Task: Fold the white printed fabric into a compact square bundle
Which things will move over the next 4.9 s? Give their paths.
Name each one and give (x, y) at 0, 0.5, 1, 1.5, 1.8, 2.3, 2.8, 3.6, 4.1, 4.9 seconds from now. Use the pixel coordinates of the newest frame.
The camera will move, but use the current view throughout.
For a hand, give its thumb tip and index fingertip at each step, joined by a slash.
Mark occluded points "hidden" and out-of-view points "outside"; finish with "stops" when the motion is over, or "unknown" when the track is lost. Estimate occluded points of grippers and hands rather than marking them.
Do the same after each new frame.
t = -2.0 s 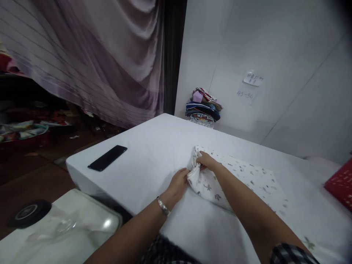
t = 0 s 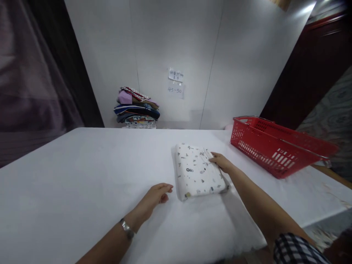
white printed fabric: (199, 172) (201, 170) (198, 167) (189, 180) (191, 184) (191, 188) (189, 187) (188, 189) (187, 182) (158, 180)
left hand: (172, 186)/(173, 189) (188, 192)/(184, 177) (184, 188)/(186, 176) (158, 206)/(168, 190) (161, 202)/(166, 184) (158, 208)/(164, 190) (160, 207)/(166, 191) (161, 205)/(170, 189) (155, 199)/(165, 187) (127, 201)/(121, 218)
right hand: (209, 161)/(206, 154) (211, 161)/(214, 155) (210, 166)/(214, 162) (205, 182)/(207, 170) (189, 168)/(191, 156) (175, 149)/(179, 148) (171, 153)/(174, 152) (168, 160)/(168, 151) (190, 159)/(191, 151) (189, 170)/(190, 164)

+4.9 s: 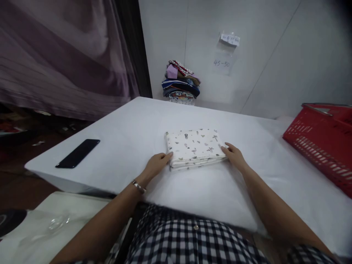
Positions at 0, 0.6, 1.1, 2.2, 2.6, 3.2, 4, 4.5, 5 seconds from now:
left hand: (171, 153)/(166, 163) (177, 159)/(170, 163) (181, 164)/(180, 161) (189, 158)/(188, 155) (188, 158)/(187, 155) (214, 155)/(215, 147) (212, 147)/(209, 148) (214, 150)/(211, 151) (214, 151)/(211, 151)
right hand: (223, 148)/(224, 144) (231, 145)/(229, 144) (230, 156)/(227, 150) (226, 154)/(222, 149) (227, 151)/(225, 146) (229, 151)/(230, 143) (227, 152)/(221, 150) (229, 154)/(225, 152) (226, 155)/(228, 156)

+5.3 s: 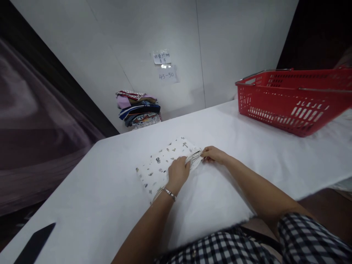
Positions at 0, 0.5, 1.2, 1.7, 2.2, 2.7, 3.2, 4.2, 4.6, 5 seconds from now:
white printed fabric: (167, 163) (167, 163) (168, 163) (168, 164) (168, 166) (172, 164) (172, 167) stops
left hand: (189, 163)/(187, 163) (187, 157)/(185, 165) (189, 159)/(186, 166) (187, 166)/(189, 158) (185, 170)/(192, 164) (166, 190)/(171, 176) (155, 202)/(157, 196) (166, 184)/(158, 174) stops
right hand: (200, 157)/(203, 157) (200, 154)/(199, 158) (202, 157)/(203, 155) (200, 157)/(202, 157) (199, 151)/(202, 158) (201, 155)/(204, 158) (201, 156)/(205, 159) (201, 159)/(204, 162) (184, 154)/(182, 144) (178, 154)/(180, 143)

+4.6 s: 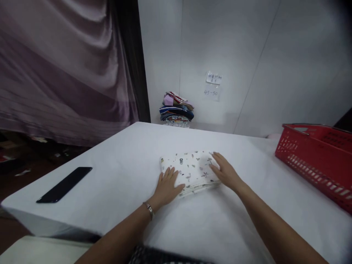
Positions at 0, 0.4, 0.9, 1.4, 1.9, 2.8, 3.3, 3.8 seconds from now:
white printed fabric: (191, 172) (190, 173) (191, 174) (193, 173) (191, 173) (193, 173) (192, 174) (183, 178)
right hand: (211, 166)/(211, 156) (200, 163)/(204, 154) (200, 163)/(204, 155) (202, 164)/(205, 155) (202, 163)/(205, 155) (211, 166)/(213, 159) (209, 166)/(215, 160) (209, 169)/(215, 164)

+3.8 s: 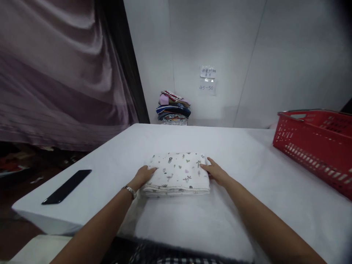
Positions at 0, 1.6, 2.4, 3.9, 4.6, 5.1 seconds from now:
white printed fabric: (177, 174) (180, 174) (182, 176) (178, 182) stops
left hand: (156, 168)/(151, 168) (160, 178)/(149, 171) (156, 158)/(148, 159) (153, 178)/(146, 175) (152, 180)/(146, 175) (145, 190)/(144, 184)
right hand: (201, 164)/(209, 158) (200, 177)/(209, 163) (202, 155)/(213, 152) (196, 179)/(206, 165) (186, 172)/(193, 161) (188, 173)/(193, 162)

